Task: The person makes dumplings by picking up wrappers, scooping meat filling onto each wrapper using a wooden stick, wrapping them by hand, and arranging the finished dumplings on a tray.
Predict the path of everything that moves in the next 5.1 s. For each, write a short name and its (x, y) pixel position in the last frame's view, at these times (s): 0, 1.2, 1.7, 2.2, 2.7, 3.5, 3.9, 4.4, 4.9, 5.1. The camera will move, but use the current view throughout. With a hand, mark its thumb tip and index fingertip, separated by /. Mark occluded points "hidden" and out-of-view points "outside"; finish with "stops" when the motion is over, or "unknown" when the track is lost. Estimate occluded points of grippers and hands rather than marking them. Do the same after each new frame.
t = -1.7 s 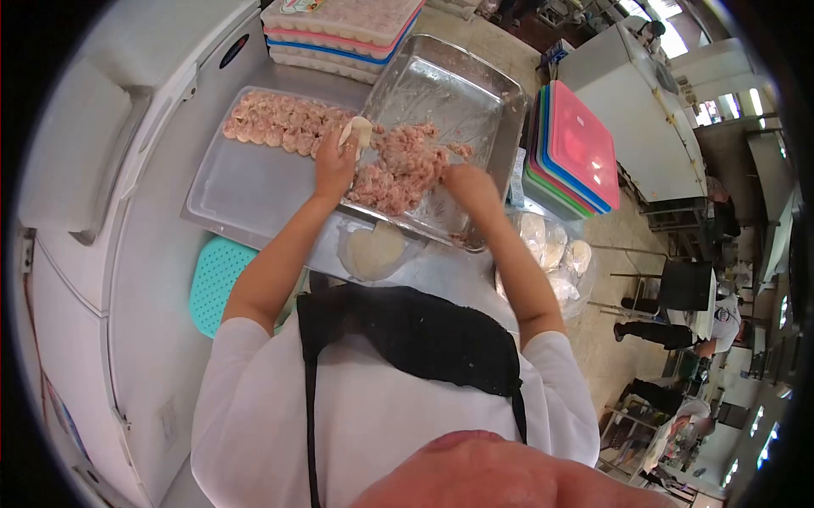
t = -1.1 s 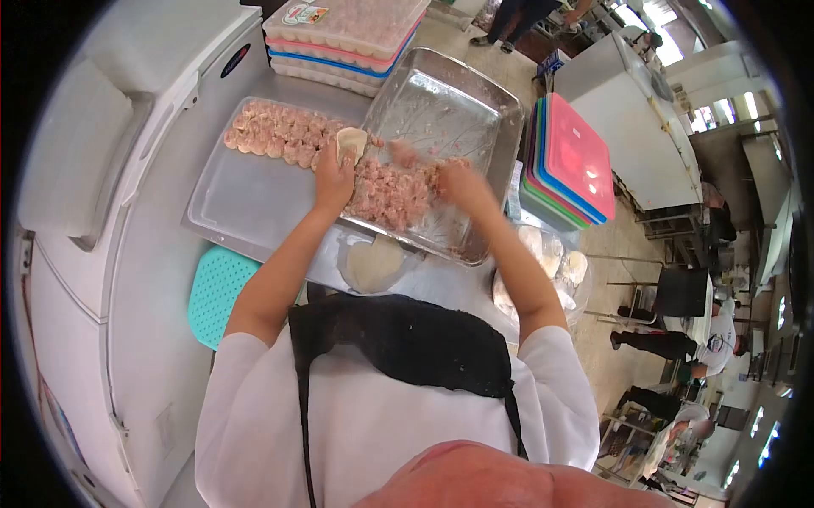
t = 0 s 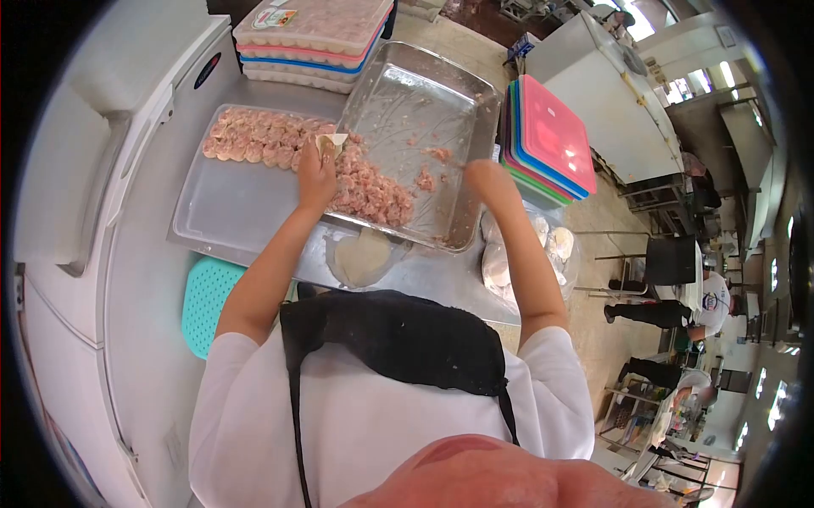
wooden spreading stick: (453, 164) (405, 151) (389, 154) (374, 163) (383, 148) (390, 153) (431, 129) (381, 178) (408, 216) (453, 182)
round dumpling wrapper: (331, 144) (322, 140) (320, 139) (322, 141) (321, 140) (318, 139) (311, 136) (313, 134) (337, 153) (343, 150)
left hand: (330, 145)/(321, 138) (323, 143)/(316, 131) (321, 142)/(315, 138) (323, 142)/(316, 133) (322, 142)/(316, 133) (322, 143)/(316, 136) (314, 143)/(303, 131) (319, 141)/(310, 130) (346, 152)/(344, 147) (349, 157)/(347, 143)
right hand: (471, 176)/(473, 178) (425, 170)/(422, 164) (417, 164)/(413, 161) (396, 169)/(392, 165) (408, 161)/(402, 154) (415, 171)/(404, 160) (439, 152)/(433, 144) (398, 184)/(400, 185) (428, 231)/(429, 230) (468, 201)/(468, 200)

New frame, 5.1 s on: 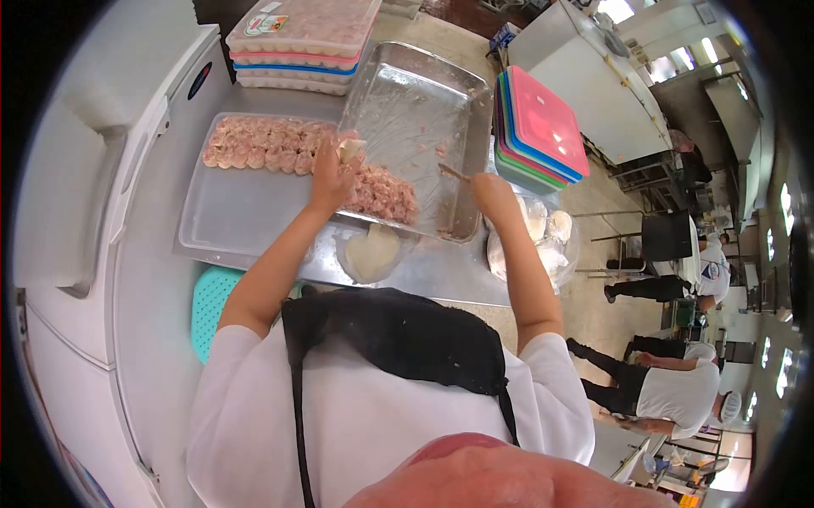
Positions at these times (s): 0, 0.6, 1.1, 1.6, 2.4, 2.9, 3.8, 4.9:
wooden spreading stick: (455, 174) (407, 192) (458, 152) (446, 177) (439, 150) (446, 221) (437, 189) (446, 198)
left hand: (357, 156)/(353, 142) (357, 155)/(356, 147) (349, 154)/(351, 144) (352, 149)/(348, 142) (344, 148)/(335, 145) (343, 149)/(344, 134) (346, 160)/(357, 135) (355, 153)/(352, 144)
right hand: (472, 192)/(471, 191) (427, 199)/(424, 197) (466, 171)/(464, 171) (448, 192)/(447, 192) (445, 160)/(440, 158) (475, 224)/(476, 226) (461, 202)/(465, 204) (456, 211)/(458, 213)

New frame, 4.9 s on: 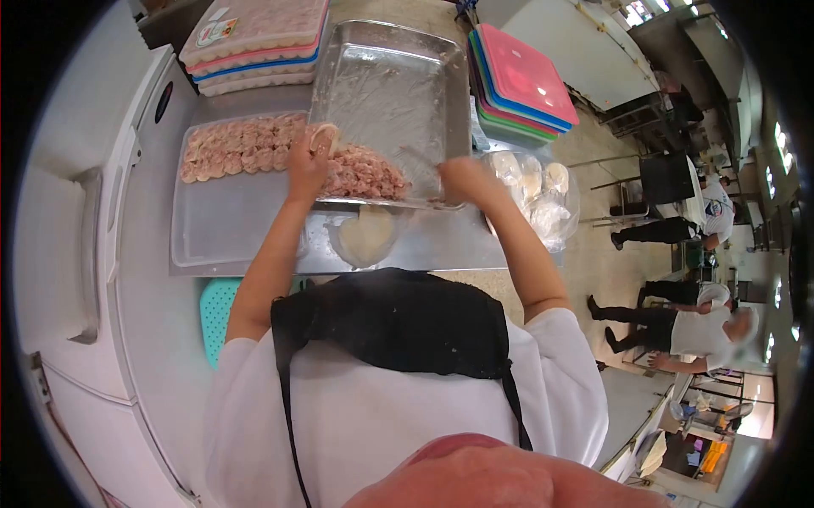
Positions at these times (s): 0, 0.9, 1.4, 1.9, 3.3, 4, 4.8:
wooden spreading stick: (432, 166) (438, 153) (503, 113) (511, 99) (443, 134) (396, 181) (399, 189)
left hand: (328, 138)/(325, 129) (326, 135)/(320, 131) (323, 137)/(316, 133) (326, 137)/(319, 134) (319, 138)/(315, 133) (333, 152)/(343, 137) (316, 133)/(315, 127)
right hand: (445, 178)/(448, 180) (457, 185)/(447, 177) (505, 143)/(496, 143) (517, 121)/(515, 113) (478, 161)/(471, 149) (417, 184)/(423, 185) (430, 188)/(435, 188)

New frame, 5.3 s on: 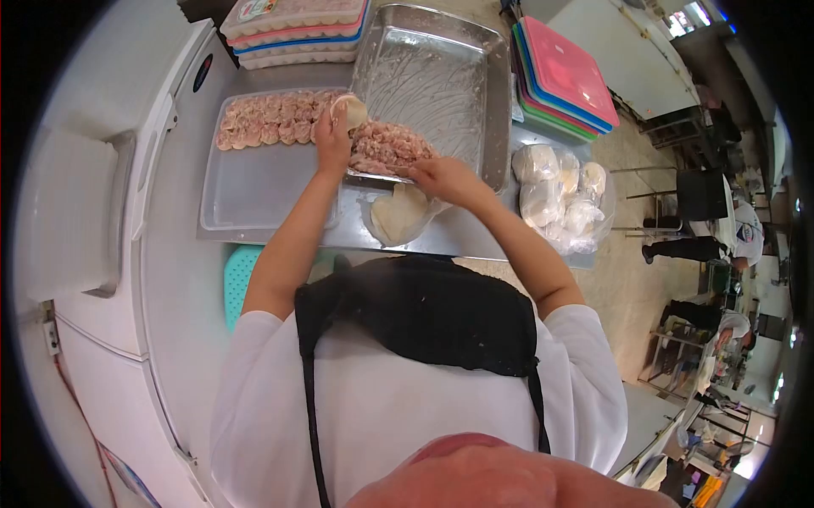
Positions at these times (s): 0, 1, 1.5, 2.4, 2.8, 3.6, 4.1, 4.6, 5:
wooden spreading stick: (401, 170) (424, 146) (428, 149) (450, 145) (451, 149) (455, 150) (459, 130) (428, 142) (419, 153)
round dumpling wrapper: (350, 112) (358, 219) (395, 197) (413, 206) (417, 207) (434, 200) (406, 137) (397, 121) (380, 133)
left hand: (342, 105)/(347, 105) (360, 221)/(360, 219) (395, 204)/(400, 196) (415, 228)/(423, 217) (416, 229)/(425, 220) (439, 201)/(439, 193) (390, 118)/(405, 117) (358, 88)/(403, 98) (344, 90)/(388, 105)
right hand: (413, 175)/(420, 177) (434, 151)/(440, 147) (444, 153)/(438, 158) (465, 155)/(466, 152) (469, 159)/(470, 155) (472, 159)/(469, 158) (482, 143)/(475, 148) (446, 165)/(445, 154) (445, 174)/(447, 163)

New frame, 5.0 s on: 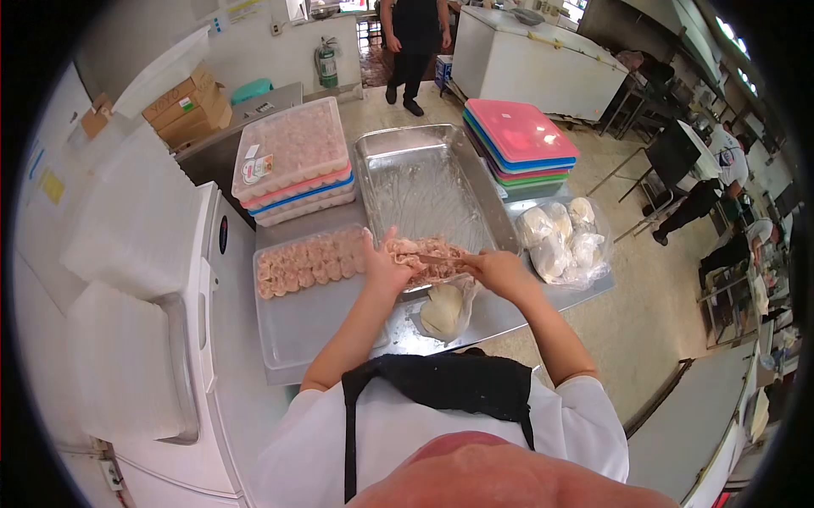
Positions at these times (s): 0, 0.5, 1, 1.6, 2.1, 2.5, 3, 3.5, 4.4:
wooden spreading stick: (441, 260) (447, 239) (446, 267) (442, 267) (468, 257) (447, 256) (463, 234) (445, 243) (473, 200)
round dumpling wrapper: (404, 255) (395, 235) (406, 247) (416, 257) (407, 240) (420, 253) (411, 249) (410, 249) (347, 294)
left hand: (364, 229)/(401, 229) (394, 228)/(400, 216) (423, 267)/(425, 230) (424, 276)/(433, 255) (421, 252)/(419, 233) (431, 265)/(431, 242) (428, 260)/(425, 230) (428, 261)/(417, 239) (358, 301)/(336, 280)
right hand: (468, 269)/(465, 260) (472, 254)/(467, 248) (473, 281)/(471, 273) (472, 286)/(468, 275) (494, 264)/(491, 257) (482, 267)/(476, 257) (501, 245)/(492, 239) (485, 252)/(478, 239) (486, 225)/(475, 226)

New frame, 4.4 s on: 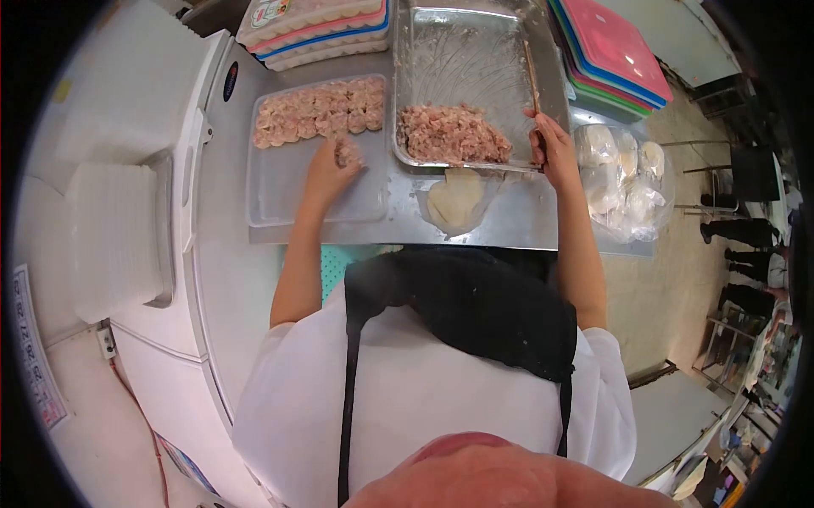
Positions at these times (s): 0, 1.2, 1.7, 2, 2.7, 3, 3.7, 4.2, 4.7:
wooden spreading stick: (533, 84) (517, 87) (494, 146) (473, 130) (476, 152) (456, 128) (491, 156) (492, 137) (496, 152)
round dumpling wrapper: (347, 154) (373, 138) stops
left hand: (358, 164)/(339, 135) (350, 147)/(344, 110) (368, 148)/(364, 127) (448, 212)/(453, 200) (448, 213)/(455, 203) (447, 184)/(447, 180) (466, 195)/(466, 186) (472, 196)/(473, 182) (447, 218)/(447, 203)
right hand: (540, 118)/(526, 115) (531, 122)/(520, 115) (513, 149)/(524, 150) (508, 128)/(515, 128) (486, 155)/(490, 158) (464, 136)/(476, 135) (507, 158)/(512, 160) (506, 145)/(508, 142) (510, 154)/(512, 152)

